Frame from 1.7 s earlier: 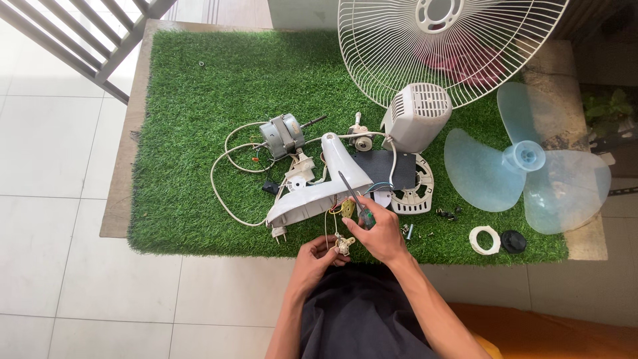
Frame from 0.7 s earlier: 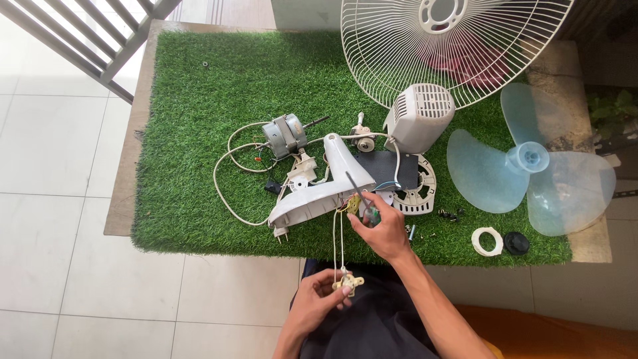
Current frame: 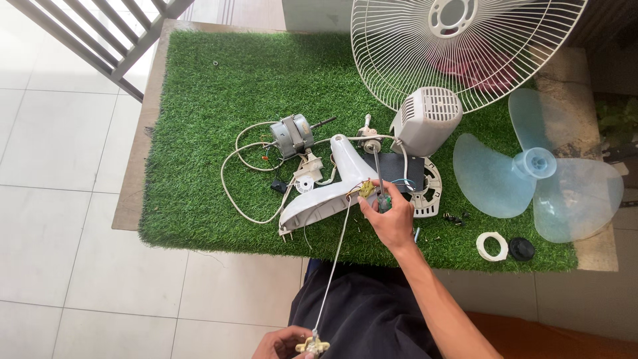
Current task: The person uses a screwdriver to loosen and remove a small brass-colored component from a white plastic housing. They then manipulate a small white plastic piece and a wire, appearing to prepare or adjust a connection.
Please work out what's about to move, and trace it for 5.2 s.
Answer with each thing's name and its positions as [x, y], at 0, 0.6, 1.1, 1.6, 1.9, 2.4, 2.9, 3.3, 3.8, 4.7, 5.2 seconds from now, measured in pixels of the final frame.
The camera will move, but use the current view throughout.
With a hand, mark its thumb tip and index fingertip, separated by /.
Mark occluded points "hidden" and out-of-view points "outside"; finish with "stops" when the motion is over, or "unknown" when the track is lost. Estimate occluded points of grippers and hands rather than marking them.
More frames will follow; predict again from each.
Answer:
green-handled screwdriver: [381, 187] [377, 182] [374, 183] [356, 210] [356, 210] [380, 244] [383, 238] [376, 232] [384, 226] [385, 230] [393, 230]
small brass-colored component: [313, 346] [253, 356] [295, 284] [325, 272] [329, 268] [341, 256] [361, 234] [361, 230] [347, 226] [352, 224] [357, 224]
left hand: [311, 355]/[315, 338] outside/[274, 343] [285, 289]/[290, 282] [317, 278]/[315, 273] [325, 273]/[320, 270] [339, 262]/[335, 259] [359, 237]/[353, 237] [356, 229]/[356, 229] [340, 224]/[343, 226] [355, 230]/[348, 223] [357, 229]/[350, 224]
right hand: [360, 200]/[372, 182] [360, 191]/[373, 175] [358, 192]/[369, 176] [349, 219]/[357, 199] [353, 221]/[356, 200] [360, 258]/[358, 252] [368, 244]/[372, 232] [369, 239]/[373, 230] [376, 232]/[379, 224] [374, 236]/[373, 230] [382, 236]/[382, 232]

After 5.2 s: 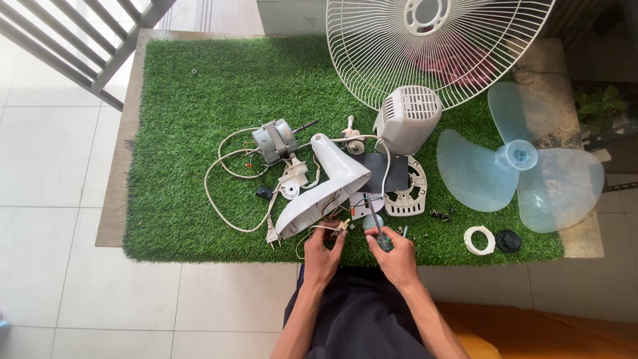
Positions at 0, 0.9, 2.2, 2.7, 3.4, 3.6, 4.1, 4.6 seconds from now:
green-handled screwdriver: [379, 230] [356, 229] [372, 222] [368, 222] [357, 238] [354, 237] [364, 240] [364, 225]
small brass-colored component: [343, 226] [345, 229] [332, 228] [329, 230] [342, 235] [343, 235] [345, 234] [324, 236]
left hand: [343, 232]/[336, 227] [336, 230]/[338, 232] [328, 232]/[324, 229] [325, 233]/[325, 230] [336, 241]/[329, 231] [339, 243]/[331, 231] [343, 246]/[335, 235] [320, 245]/[314, 235]
right hand: [369, 238]/[368, 233] [346, 237]/[350, 225] [358, 227]/[361, 222] [358, 227]/[361, 219] [347, 244]/[347, 232] [345, 243]/[348, 233] [346, 241]/[346, 242] [356, 228]/[357, 224]

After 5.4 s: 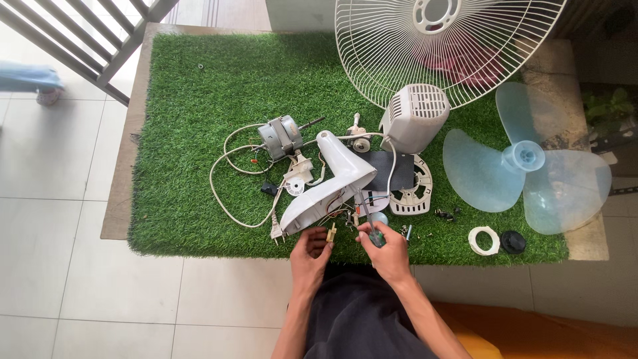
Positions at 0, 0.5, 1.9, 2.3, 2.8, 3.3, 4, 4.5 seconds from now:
green-handled screwdriver: [372, 228] [400, 252] [398, 275] [396, 276] [394, 278] [394, 275] [403, 269] [433, 259]
white plastic fan base housing with attached motor: [329, 186] [329, 186] [289, 178] [230, 179] [182, 197] [167, 196] outside outside
white power cord with plug: [231, 217] [231, 217] [231, 217] [231, 217] [231, 217] [231, 217] [276, 186] [275, 174]
left hand: [332, 245]/[324, 230] [335, 242]/[332, 230] [247, 203]/[255, 179] [203, 193]/[201, 173] [192, 210]/[190, 203] [189, 210]/[183, 205] [285, 242]/[277, 223] [256, 225]/[256, 207]
right hand: [361, 232]/[360, 227] [388, 257]/[384, 249] [389, 282]/[383, 272] [388, 282]/[382, 273] [385, 282]/[379, 274] [386, 282]/[381, 271] [393, 276]/[390, 260] [424, 270]/[424, 245]

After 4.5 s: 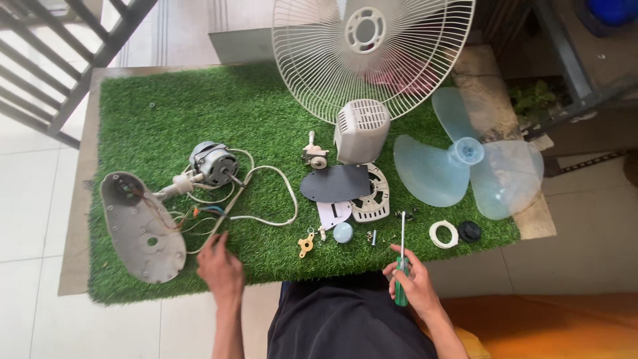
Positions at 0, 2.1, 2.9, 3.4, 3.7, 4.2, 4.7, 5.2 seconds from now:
green-handled screwdriver: [402, 259] hidden hidden [375, 266] [328, 259] [262, 199] [240, 206] [240, 206]
small brass-colored component: [306, 243] [306, 243] [306, 243] [306, 243] [306, 243] [306, 243] [282, 242] [285, 239]
white power cord with plug: [234, 197] [189, 225] stops
left hand: [226, 252]/[225, 233] [249, 292]/[240, 267] [260, 297]/[258, 275] [281, 271]/[280, 253] [277, 266]/[279, 253] [285, 271]/[276, 249] [263, 255]/[263, 247] [264, 249]/[269, 247]

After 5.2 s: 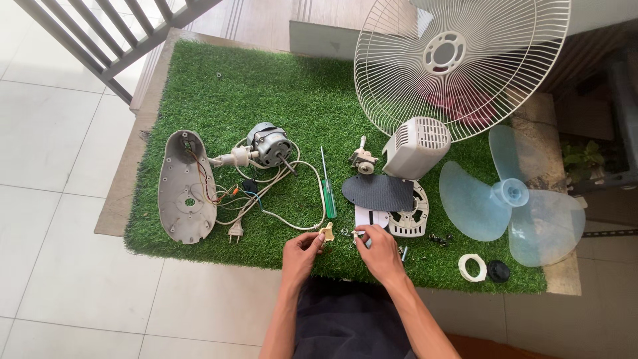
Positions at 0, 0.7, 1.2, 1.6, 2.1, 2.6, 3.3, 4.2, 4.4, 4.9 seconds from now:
small brass-colored component: [326, 233] [325, 234] [346, 245] [354, 256] [353, 257] [354, 260] [352, 257] [355, 251] [346, 248] [336, 240]
small coiled wire spring: [345, 232] hidden hidden hidden hidden hidden hidden hidden hidden [384, 264]
left hand: [323, 236]/[324, 235] [317, 235]/[323, 236] [338, 248]/[340, 235] [348, 259]/[351, 246] [344, 260]/[349, 248] [342, 259]/[351, 250] [338, 255]/[350, 246] [349, 257]/[350, 249] [340, 249]/[340, 240] [332, 242]/[330, 228]
right hand: [357, 241]/[357, 230] [348, 239]/[347, 228] [363, 250]/[360, 245] [358, 257]/[356, 258] [357, 267]/[355, 259] [357, 267]/[359, 258] [363, 266]/[362, 259] [359, 267]/[357, 258] [380, 254]/[374, 248] [388, 264]/[385, 263]

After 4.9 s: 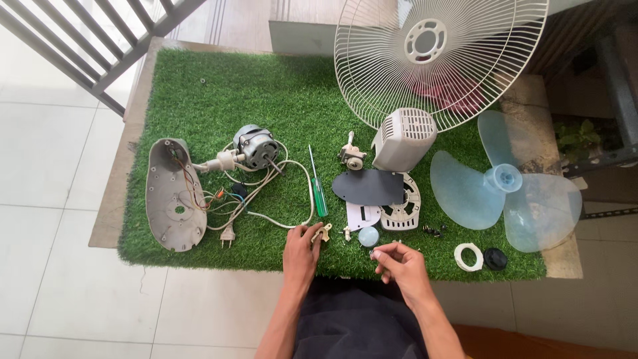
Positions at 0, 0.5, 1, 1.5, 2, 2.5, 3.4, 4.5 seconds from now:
small white plastic piece: [347, 233] [347, 233] [342, 231] [347, 251] [345, 258] [347, 261] [349, 258] [357, 261]
small coiled wire spring: [373, 254] [344, 265] [331, 258] [337, 252] [343, 254] hidden hidden hidden
left hand: [320, 235]/[317, 222] [339, 264]/[342, 259] [328, 260]/[331, 249] [331, 255]/[335, 245] [340, 261]/[340, 251] [344, 264]/[343, 248] [346, 264]/[343, 245] [324, 241]/[318, 222]
right hand: [378, 253]/[375, 252] [349, 262]/[345, 258] [347, 228]/[348, 221] [354, 259]/[357, 250] [350, 265]/[348, 256] [355, 266]/[349, 254] [358, 263]/[351, 252] [363, 264]/[359, 256]

